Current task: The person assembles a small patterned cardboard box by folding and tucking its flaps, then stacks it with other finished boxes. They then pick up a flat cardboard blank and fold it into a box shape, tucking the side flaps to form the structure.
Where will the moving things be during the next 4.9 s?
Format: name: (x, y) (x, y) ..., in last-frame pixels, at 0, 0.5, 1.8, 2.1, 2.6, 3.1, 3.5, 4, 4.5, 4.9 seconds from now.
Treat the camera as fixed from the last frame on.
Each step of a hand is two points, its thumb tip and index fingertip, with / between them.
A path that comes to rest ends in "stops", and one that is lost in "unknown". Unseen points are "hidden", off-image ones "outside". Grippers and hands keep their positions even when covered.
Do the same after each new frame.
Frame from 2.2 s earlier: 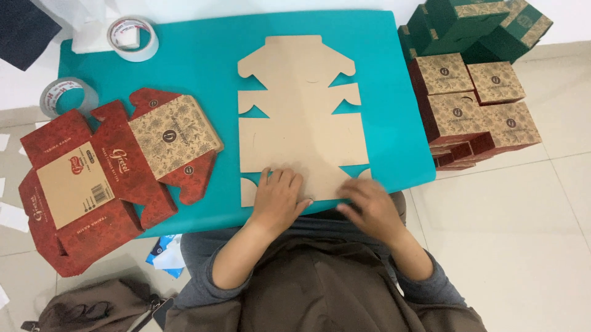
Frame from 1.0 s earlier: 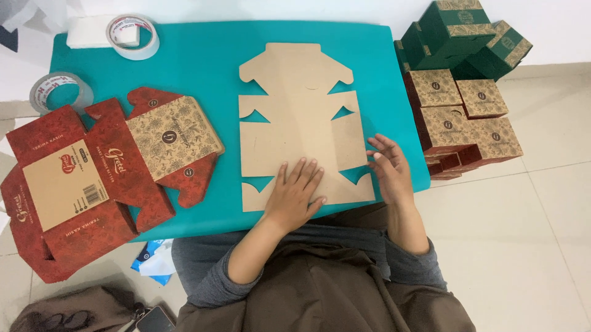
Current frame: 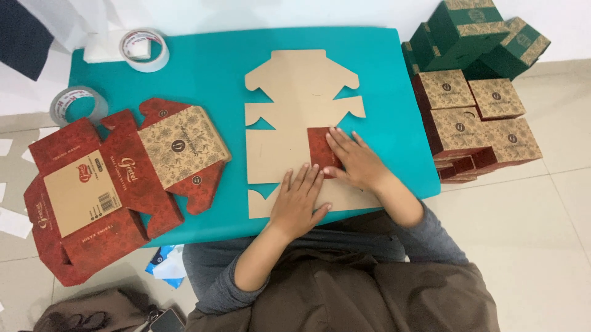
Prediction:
brown and red cardboard box blank: (304, 136) (302, 137) (312, 135) (311, 135) (307, 140) (298, 151) (299, 147) (304, 143) (302, 146) (303, 152)
left hand: (331, 206)/(323, 174) (315, 195)/(315, 165) (299, 213)/(301, 175) (296, 172)/(292, 142) (296, 138)/(291, 121) (259, 149)/(261, 145) (267, 145)/(248, 117) (260, 133)/(251, 115) (257, 139)/(264, 135) (254, 163)/(260, 150)
right hand: (323, 171)/(326, 140) (320, 196)/(328, 162) (307, 205)/(304, 174) (307, 204)/(303, 176) (302, 217)/(302, 175) (318, 222)/(313, 181) (344, 114)/(348, 90) (346, 104)/(346, 97) (360, 132)/(348, 127) (368, 132)/(349, 127)

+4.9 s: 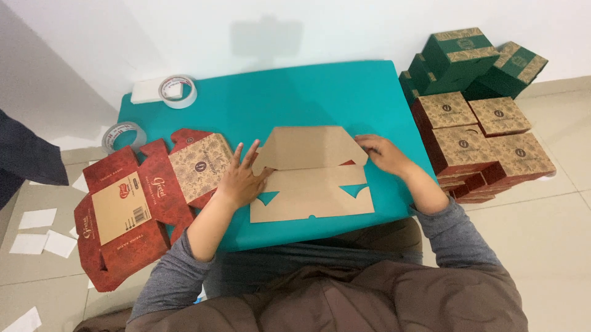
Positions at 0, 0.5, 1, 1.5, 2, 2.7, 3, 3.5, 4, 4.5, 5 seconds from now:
brown and red cardboard box blank: (310, 172) (307, 185) (308, 185) (308, 186) (308, 188) (305, 183) (304, 184) (308, 156) (323, 163) (323, 181) (324, 183)
left hand: (266, 183)/(272, 172) (238, 171)/(252, 148) (290, 173)/(290, 152) (290, 174)/(288, 151) (285, 166)/(282, 147) (273, 158)/(277, 142) (263, 154)/(273, 139) (255, 153)/(239, 129) (270, 190)/(274, 160) (299, 177)/(302, 151) (309, 163)/(311, 142)
right hand: (369, 152)/(351, 148) (355, 182)/(339, 191) (299, 179)/(303, 153) (288, 198)/(293, 164) (324, 245)/(313, 192) (317, 219)/(306, 195) (321, 189)/(317, 174) (340, 98)/(333, 90) (333, 99)/(330, 95) (332, 170)/(319, 155) (316, 171)/(316, 147)

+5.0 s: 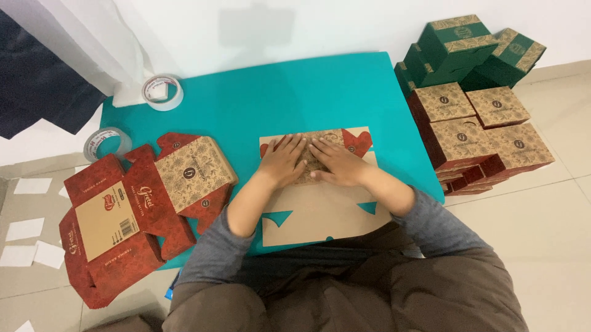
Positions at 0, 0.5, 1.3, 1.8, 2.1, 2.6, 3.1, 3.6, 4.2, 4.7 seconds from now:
left hand: (303, 165)/(304, 143) (308, 163)/(307, 138) (300, 191)/(298, 139) (273, 135)/(261, 121) (284, 144)/(284, 122) (319, 180)/(323, 148) (310, 195)/(321, 162) (303, 198)/(308, 166) (274, 181)/(259, 145) (291, 200)/(292, 163)
right hand: (310, 174)/(309, 148) (327, 163)/(335, 135) (347, 180)/(340, 133) (355, 126)/(362, 104) (359, 130)/(370, 109) (341, 146)/(330, 132) (350, 177)/(335, 156) (349, 170)/(333, 152) (347, 172)/(337, 142) (348, 168)/(343, 136)

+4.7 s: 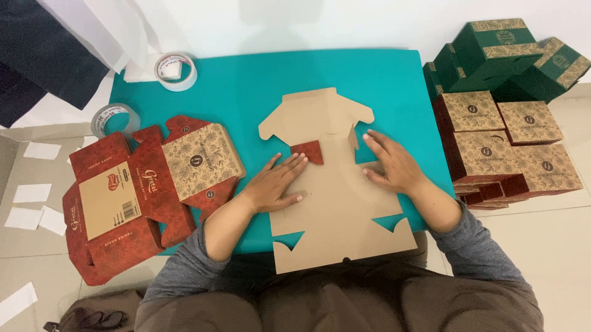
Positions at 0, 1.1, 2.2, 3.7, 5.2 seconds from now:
brown and red cardboard box blank: (325, 179) (311, 174) (317, 176) (318, 180) (315, 177)
left hand: (300, 198)/(306, 160) (282, 161)/(268, 124) (280, 208)/(253, 170) (302, 220)/(306, 180) (285, 260)/(285, 231)
right hand: (364, 172)/(363, 137) (365, 173)/(360, 144) (362, 182)/(366, 158) (343, 216)/(333, 179) (355, 258)/(351, 230)

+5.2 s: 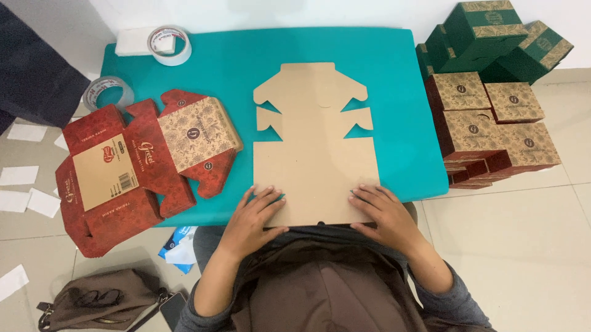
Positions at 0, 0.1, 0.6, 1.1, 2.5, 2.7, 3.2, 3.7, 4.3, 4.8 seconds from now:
brown and red cardboard box blank: (314, 148) (314, 145) (315, 135) (316, 133) (316, 146) (319, 143) (316, 142) (316, 141) (317, 138) (316, 136)
left hand: (286, 228)/(285, 201) (283, 218)/(284, 200) (285, 175)/(281, 157) (308, 205)/(302, 176) (262, 212)/(250, 186) (267, 212)/(256, 181) (278, 213)/(272, 175) (287, 188)/(284, 157) (284, 168)/(280, 146) (287, 167)/(284, 146)
right hand: (353, 226)/(349, 200) (356, 218)/(352, 199) (356, 171)/(361, 148) (321, 207)/(329, 176) (373, 207)/(389, 180) (373, 207)/(387, 174) (353, 211)/(377, 167) (357, 195)/(350, 178) (372, 193)/(382, 169) (363, 184)/(369, 164)

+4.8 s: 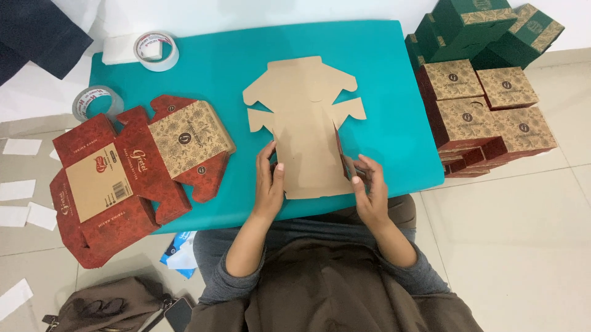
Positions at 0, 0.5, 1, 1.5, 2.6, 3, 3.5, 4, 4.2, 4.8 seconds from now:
right hand: (356, 177)/(361, 157) (352, 171)/(345, 152) (349, 170)/(342, 146) (347, 166)/(338, 139) (345, 156)/(347, 135) (351, 146)/(354, 127) (361, 156)/(362, 140) (347, 153)/(350, 138) (340, 147)/(345, 131) (350, 140)/(337, 135)

